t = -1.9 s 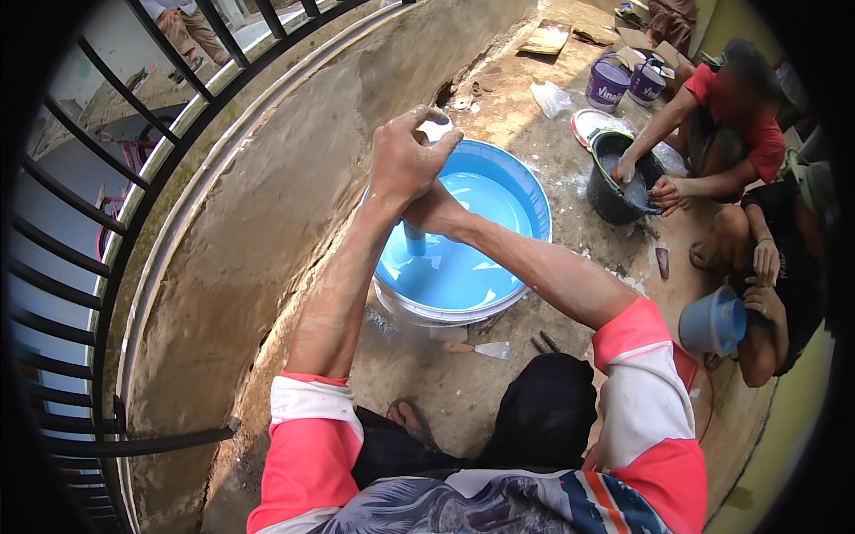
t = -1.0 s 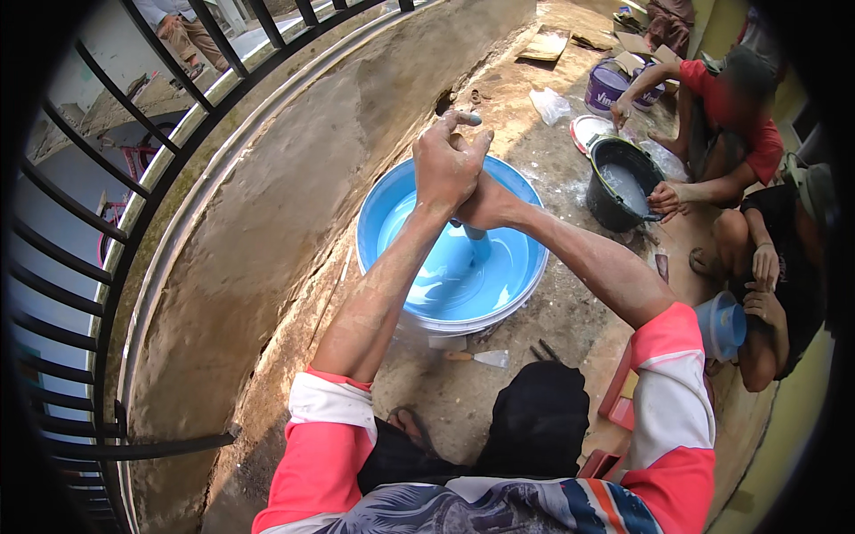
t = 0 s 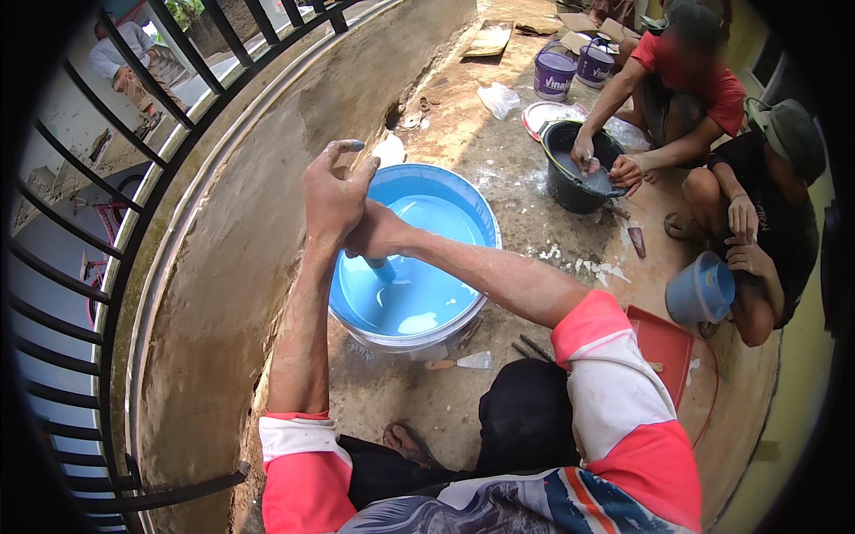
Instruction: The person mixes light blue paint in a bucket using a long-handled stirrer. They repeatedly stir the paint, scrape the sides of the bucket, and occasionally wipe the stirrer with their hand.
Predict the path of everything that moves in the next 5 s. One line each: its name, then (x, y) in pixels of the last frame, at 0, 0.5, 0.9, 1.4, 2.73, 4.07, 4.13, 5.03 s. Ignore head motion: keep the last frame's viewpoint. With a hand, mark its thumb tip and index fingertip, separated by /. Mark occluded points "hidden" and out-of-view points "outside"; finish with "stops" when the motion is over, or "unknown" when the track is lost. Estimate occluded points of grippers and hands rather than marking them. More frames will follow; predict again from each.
wooden stirring stick coated in blue paint: (377, 263) (395, 255) (410, 248) (394, 261) (403, 258) (499, 177) (510, 167) (529, 82)
left hand: (379, 162)/(365, 149) (388, 156)/(374, 140) (403, 150)/(389, 140) (394, 156)/(382, 148) (401, 156)/(388, 145) (237, 187)/(244, 189) (243, 191)/(249, 195) (288, 234)/(292, 236)
right hand: (348, 243)/(348, 228) (346, 217)/(351, 206) (381, 226)/(379, 211) (364, 245)/(365, 241) (369, 244)/(369, 237) (511, 65)/(515, 80) (541, 41)/(539, 55) outside

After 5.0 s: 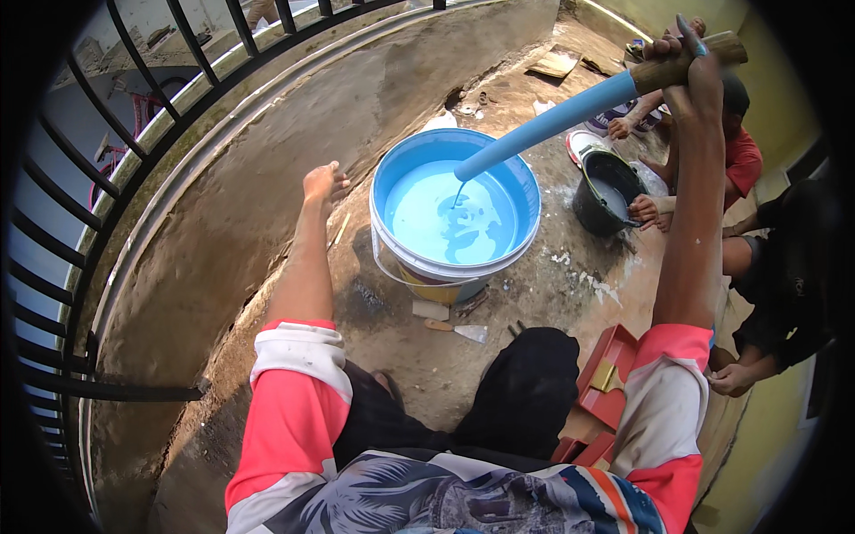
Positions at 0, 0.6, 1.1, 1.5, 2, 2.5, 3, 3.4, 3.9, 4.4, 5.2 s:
wooden stirring stick coated in blue paint: (594, 101) (583, 69) (591, 73) (609, 76) (601, 96) (600, 99) (597, 102) (596, 104) (595, 105) (587, 99) (576, 104)
left hand: (336, 163)/(337, 167) (345, 147)/(347, 149) (349, 155)/(348, 161) (369, 148)/(369, 152) (360, 155)/(361, 160) (354, 180)/(357, 185) (345, 194)/(349, 200) (343, 197)/(348, 202) (340, 202)/(344, 206) (340, 204)/(342, 208) (335, 207)/(339, 211)
right hand: (681, 29)/(668, 19) outside outside outside/(705, 6) (708, 23)/(695, 22) (713, 30)/(707, 32) (711, 33)/(703, 32) (709, 39)/(699, 35) (706, 46)/(690, 25) (695, 16)/(691, 26) (685, 14)/(685, 29)

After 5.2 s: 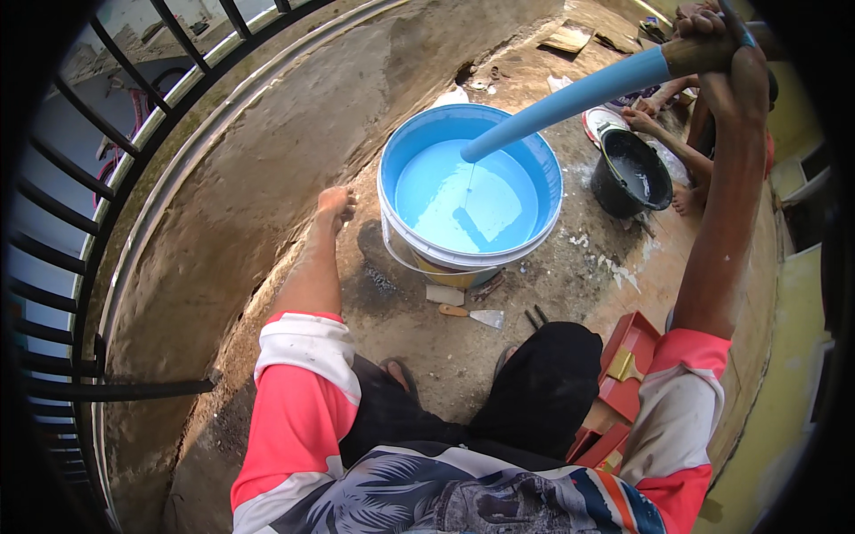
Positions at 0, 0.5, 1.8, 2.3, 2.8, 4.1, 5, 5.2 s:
wooden stirring stick coated in blue paint: (612, 81) (608, 83) (466, 147) (451, 130) (484, 126) (425, 133) (415, 156) (420, 156)
left hand: (347, 188)/(352, 191) (352, 188)/(354, 193) (503, 93)/(521, 80) (445, 59)/(456, 51) (435, 55)/(442, 48) (360, 88)/(356, 72) (339, 106)/(334, 95) (318, 96)/(314, 88)

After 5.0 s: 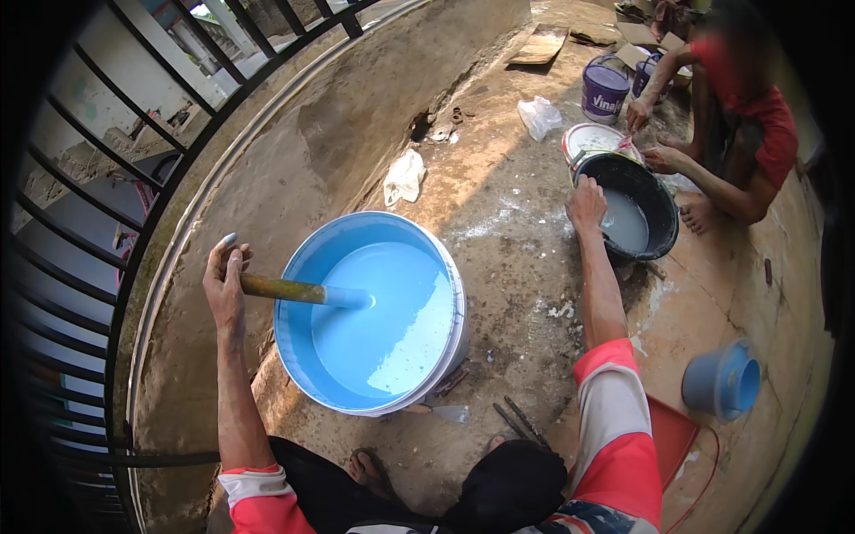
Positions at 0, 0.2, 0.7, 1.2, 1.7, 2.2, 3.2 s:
black bucket with wire handle: (625, 208) (630, 213) (626, 213) (615, 213) (640, 233) (640, 282) (550, 288)
left hand: (234, 252)/(234, 236) (214, 248)/(215, 234) (195, 259)/(196, 248) (194, 263)/(190, 253) (169, 277)/(151, 263) (550, 318)/(542, 293) (497, 343)/(539, 312)
right hand: (576, 190)/(580, 184) (581, 188)/(583, 183) (584, 181)/(585, 180) (667, 157)/(653, 157) (720, 141)/(702, 152) (791, 135)/(774, 150) (586, 1)/(531, 84)

